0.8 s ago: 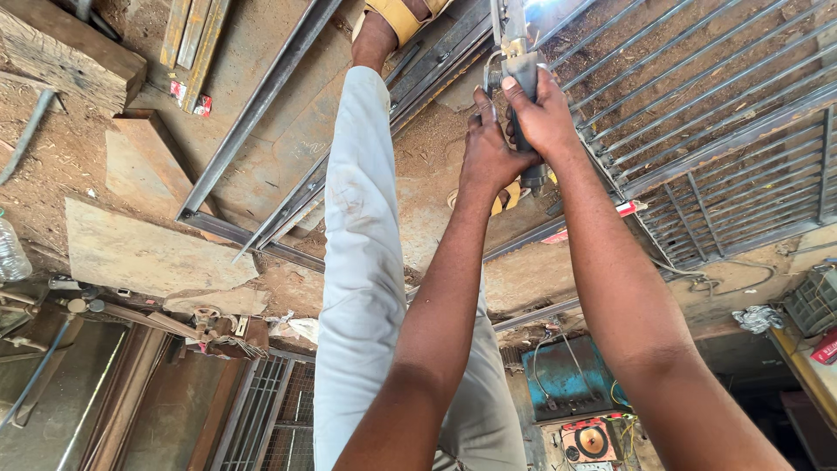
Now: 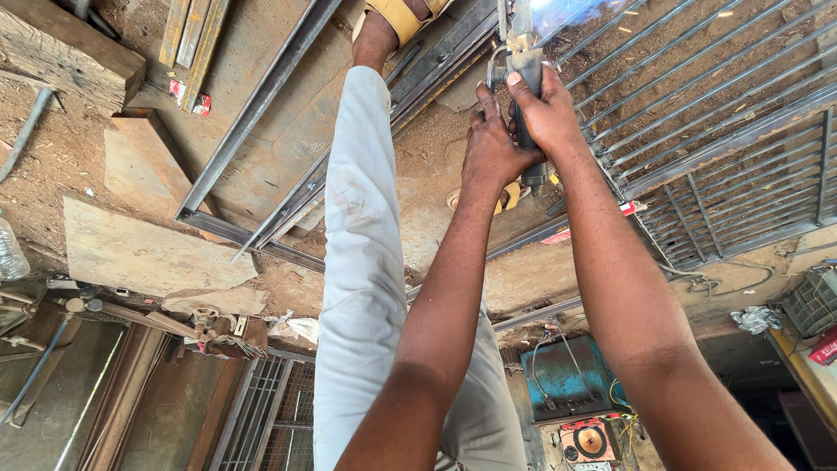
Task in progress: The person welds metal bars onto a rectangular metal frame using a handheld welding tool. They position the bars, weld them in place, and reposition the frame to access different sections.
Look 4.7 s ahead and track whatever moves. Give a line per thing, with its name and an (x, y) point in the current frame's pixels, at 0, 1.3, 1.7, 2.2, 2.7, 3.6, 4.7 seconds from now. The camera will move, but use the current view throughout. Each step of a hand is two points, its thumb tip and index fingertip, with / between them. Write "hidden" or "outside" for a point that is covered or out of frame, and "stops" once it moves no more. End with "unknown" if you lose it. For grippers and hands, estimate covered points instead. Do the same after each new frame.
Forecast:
black welding electrode holder with cable: (524, 86) (521, 86) (481, 193) (512, 279) (435, 316) (501, 210) (501, 210)
left hand: (541, 157)/(472, 85) (533, 156)/(466, 82) (468, 244)/(443, 191) (379, 129)/(372, 87) (416, 230)/(414, 202) (332, 221)/(327, 196) (162, 248)/(145, 218)
right hand: (511, 74)/(517, 68) (505, 77)/(513, 73) (459, 206)/(482, 185) (476, 263)/(485, 260) (406, 299)/(415, 302) (456, 220)/(472, 215) (485, 300)/(492, 285)

